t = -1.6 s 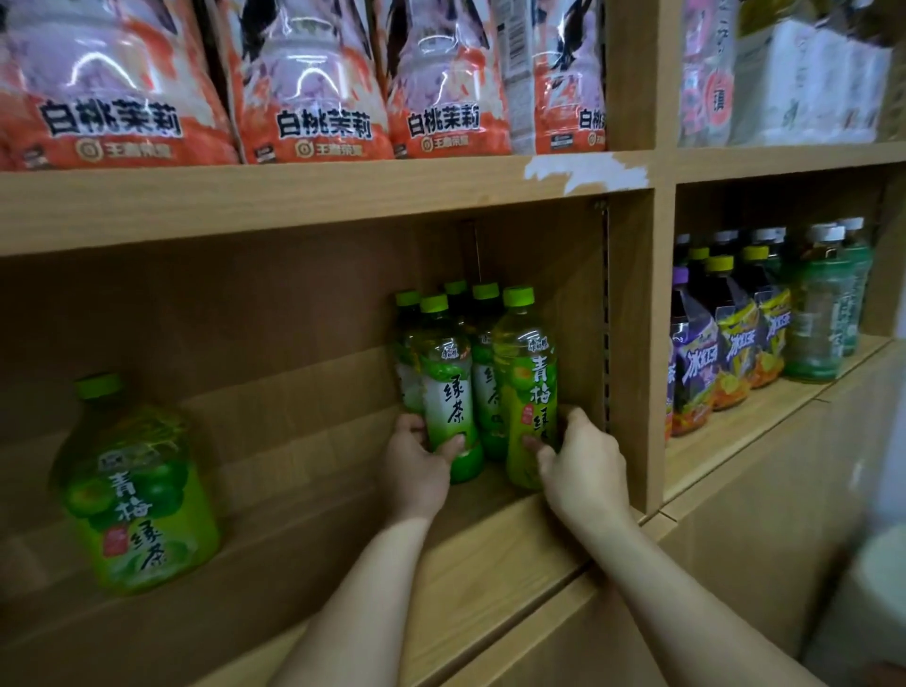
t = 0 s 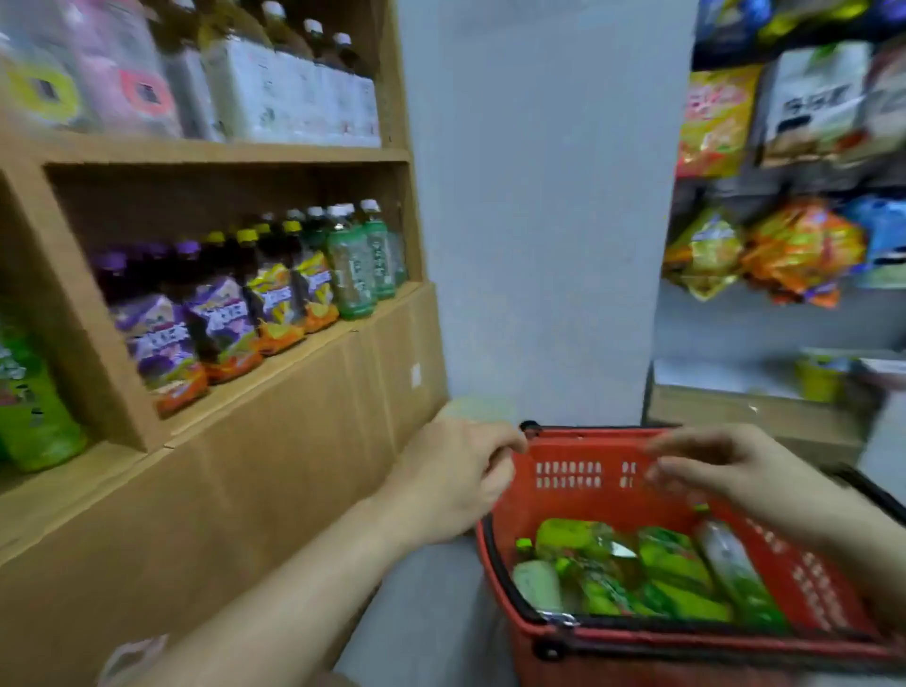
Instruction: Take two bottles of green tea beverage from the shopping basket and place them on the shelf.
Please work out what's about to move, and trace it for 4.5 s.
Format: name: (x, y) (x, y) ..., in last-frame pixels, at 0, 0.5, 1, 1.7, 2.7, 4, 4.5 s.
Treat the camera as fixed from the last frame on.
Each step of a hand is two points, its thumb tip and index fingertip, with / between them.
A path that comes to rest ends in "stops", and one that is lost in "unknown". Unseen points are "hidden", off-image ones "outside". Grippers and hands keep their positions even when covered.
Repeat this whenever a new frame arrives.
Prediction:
large green plum tea bottle: (573, 541) (573, 541) (618, 510) (637, 440) outside hidden hidden
slim green tea bottle with white label: (736, 569) (736, 569) (752, 574) (692, 526) outside hidden hidden
large green plum tea bottle: (609, 592) (609, 592) (609, 592) (609, 592) (609, 592) (609, 592) (653, 646)
left hand: (511, 449)/(526, 453) (650, 518)/(661, 509) (622, 576)/(639, 539) (623, 497)/(595, 448) outside (596, 512)/(601, 521) (662, 608)/(599, 602)
right hand: (665, 476)/(653, 469) (738, 543)/(736, 529) (740, 610)/(776, 566) (666, 516)/(683, 516) outside (665, 554)/(671, 543) (679, 615)/(688, 572)

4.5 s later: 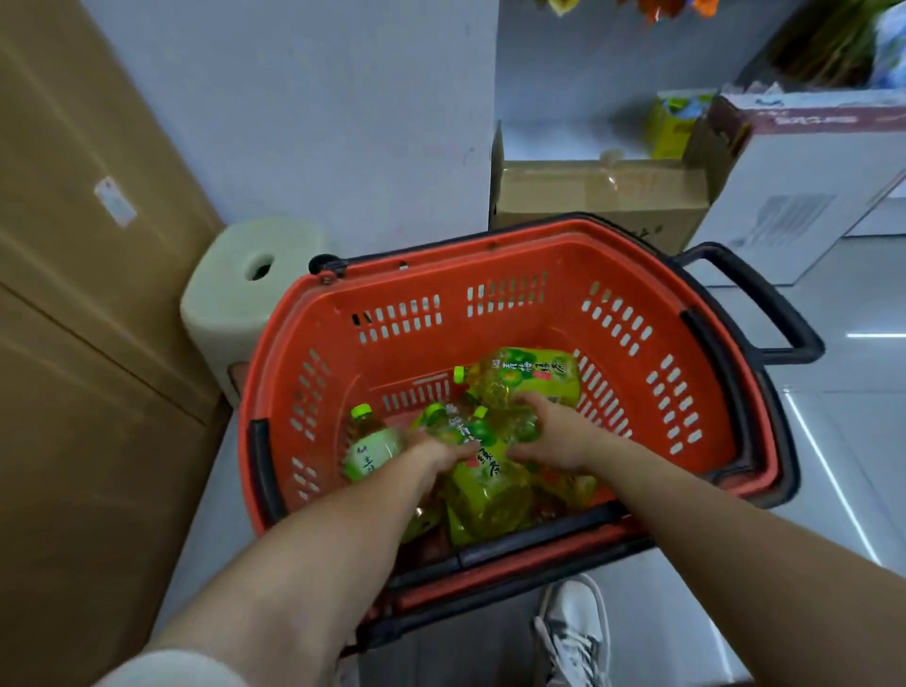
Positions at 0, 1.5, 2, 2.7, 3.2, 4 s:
large green plum tea bottle: (481, 479) (435, 419) (185, 409) hidden hidden hidden
large green plum tea bottle: (527, 378) (515, 362) (473, 335) hidden hidden hidden
left hand: (489, 440)/(426, 443) (461, 435)/(423, 358) (267, 457)/(84, 262) unknown
right hand: (504, 454)/(514, 394) (516, 398)/(539, 329) (426, 430)/(517, 207) unknown

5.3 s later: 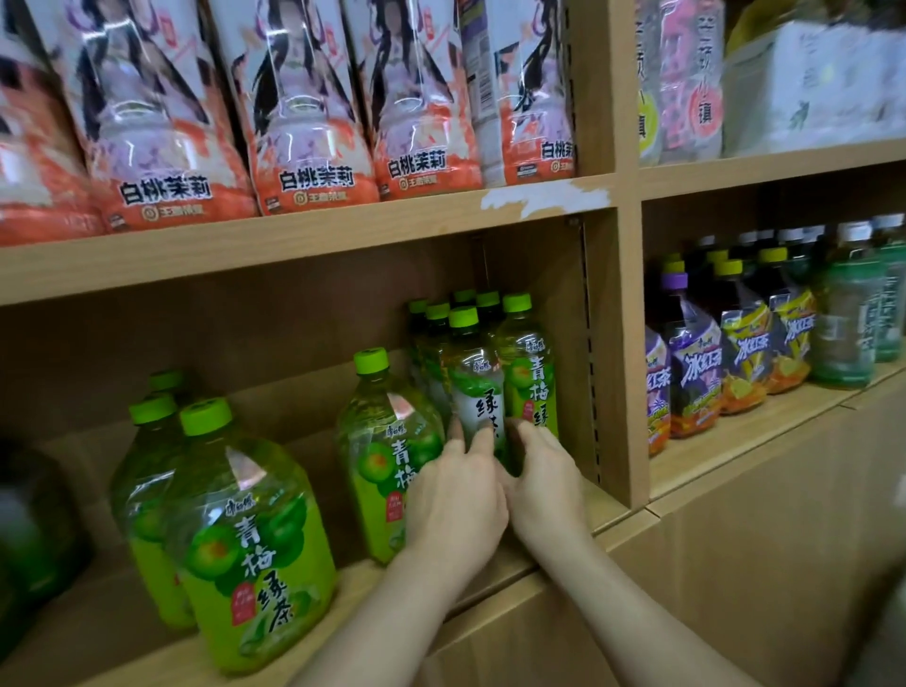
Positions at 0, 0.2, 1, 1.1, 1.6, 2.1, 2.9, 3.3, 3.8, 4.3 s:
large green plum tea bottle: (392, 456) (392, 456) (373, 452) (360, 447) (283, 414) (102, 472) stops
slim green tea bottle with white label: (476, 392) (477, 386) (452, 409) stops
large green plum tea bottle: (153, 510) (153, 510) (153, 510) (153, 510) (160, 474) (172, 460) (159, 510) (157, 501) (162, 502) (145, 501)
large green plum tea bottle: (248, 541) (248, 541) (248, 532) (236, 536) (202, 544) (202, 544) (339, 429) (305, 422) (252, 433) (161, 465)
left hand: (492, 460)/(485, 409) (493, 454)/(490, 409) (284, 633)/(261, 470) (272, 621)/(251, 468) (131, 521)/(90, 457) (178, 528)/(149, 464) (154, 531)/(88, 463) (172, 534)/(107, 447) (154, 530)/(126, 496) (147, 534)/(82, 483)
right hand: (488, 449)/(511, 407) (492, 447)/(508, 406) (329, 497)/(356, 377) (319, 485)/(338, 376) (284, 452)/(256, 375) (128, 495)/(265, 343) (325, 445)/(371, 358) (311, 446)/(343, 351) (267, 467)/(319, 376) (171, 521)/(197, 444)

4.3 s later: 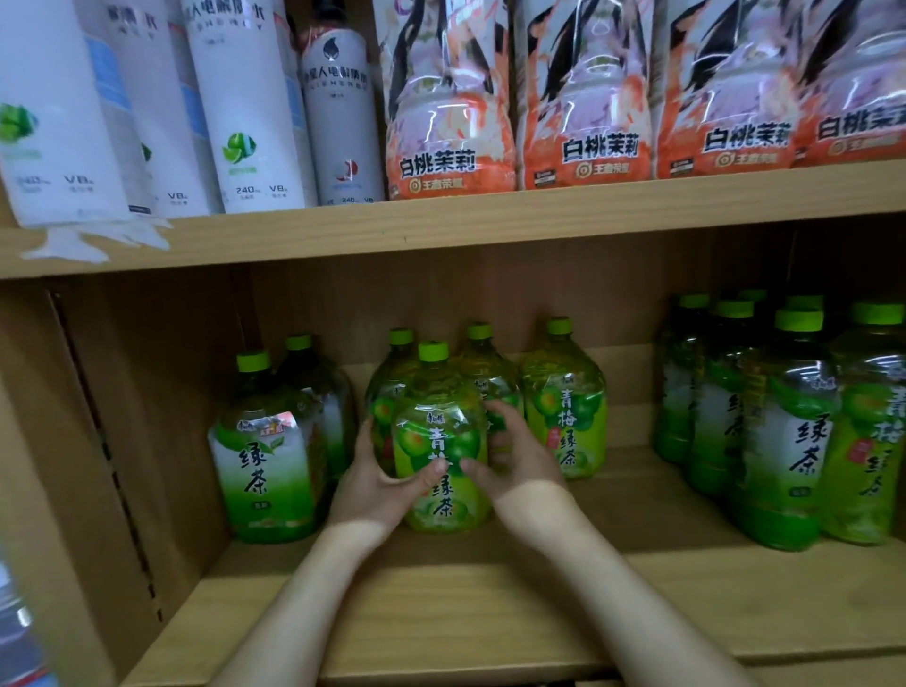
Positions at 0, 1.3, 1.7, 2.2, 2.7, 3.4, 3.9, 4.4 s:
large green plum tea bottle: (440, 439) (443, 441) (433, 422) stops
left hand: (450, 469)/(387, 410) (439, 464)/(417, 396) (792, 518)/(816, 498) unknown
right hand: (460, 463)/(480, 400) (529, 557)/(521, 473) outside unknown

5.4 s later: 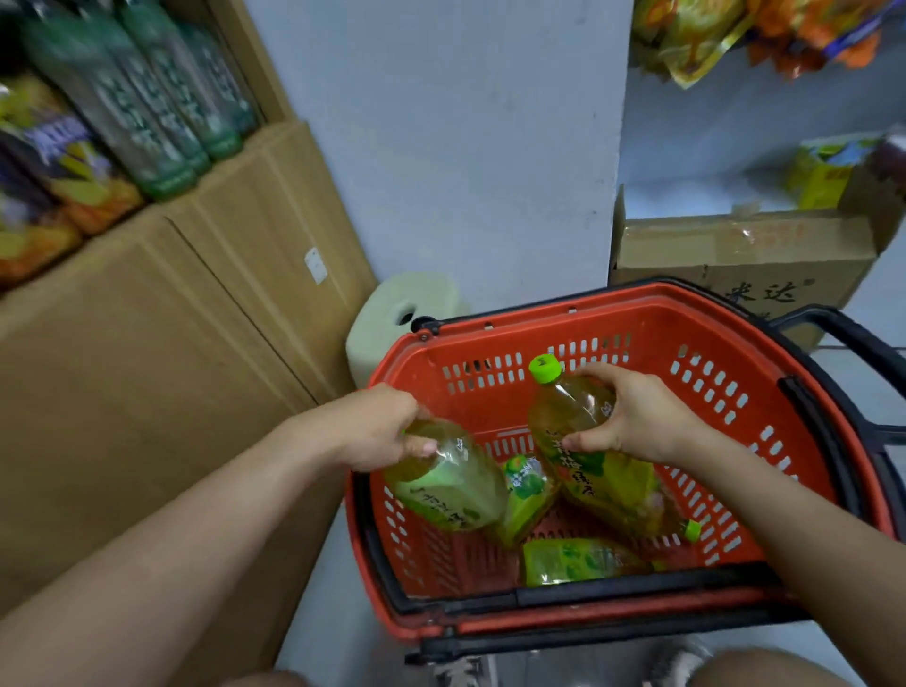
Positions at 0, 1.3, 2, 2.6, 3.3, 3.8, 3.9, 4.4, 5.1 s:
large pale green grape tea bottle: (443, 475) hidden hidden hidden outside stops
large green plum tea bottle: (590, 446) hidden hidden outside outside outside outside outside outside

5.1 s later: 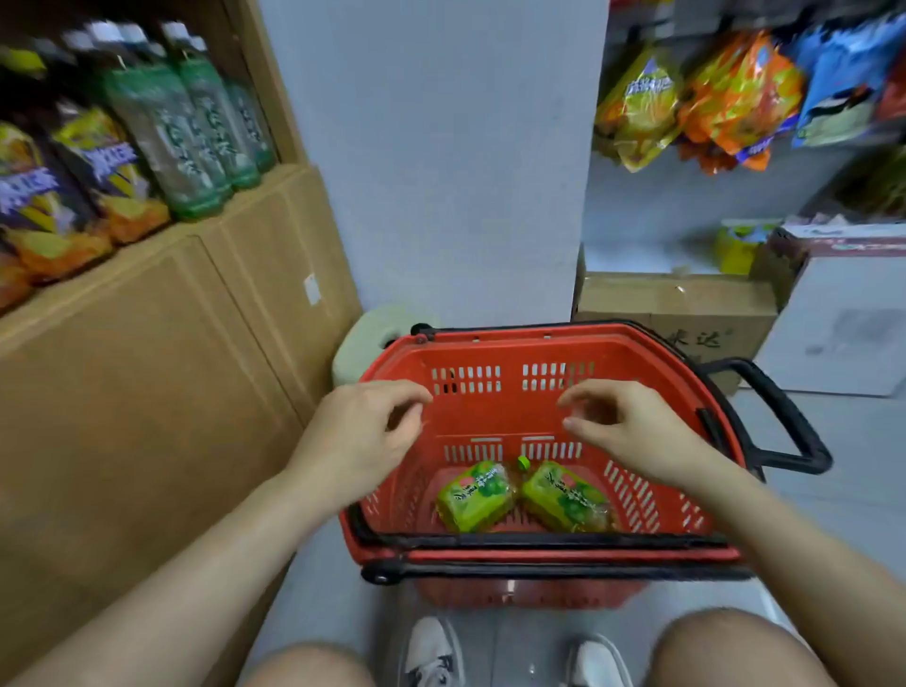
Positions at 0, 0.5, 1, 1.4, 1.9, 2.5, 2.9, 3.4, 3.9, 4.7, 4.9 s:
large green plum tea bottle: (477, 494) (495, 489) (510, 469) (589, 419) (606, 438) (544, 392) (257, 336) hidden hidden hidden hidden
large green plum tea bottle: (566, 499) (566, 499) (566, 499) (562, 502) (563, 521) (431, 399) (63, 415) hidden hidden hidden hidden
left hand: (419, 408)/(432, 401) (515, 489)/(490, 439) (513, 488)/(502, 419) (563, 472)/(554, 405) (540, 525)/(553, 469) (431, 447)/(400, 362) (106, 528)/outside unknown
right hand: (563, 425)/(556, 413) (560, 427)/(554, 404) (545, 428)/(573, 392) (564, 411)/(595, 367) (577, 424)/(606, 377) (517, 390)/(552, 329) (205, 348)/(319, 185) unknown

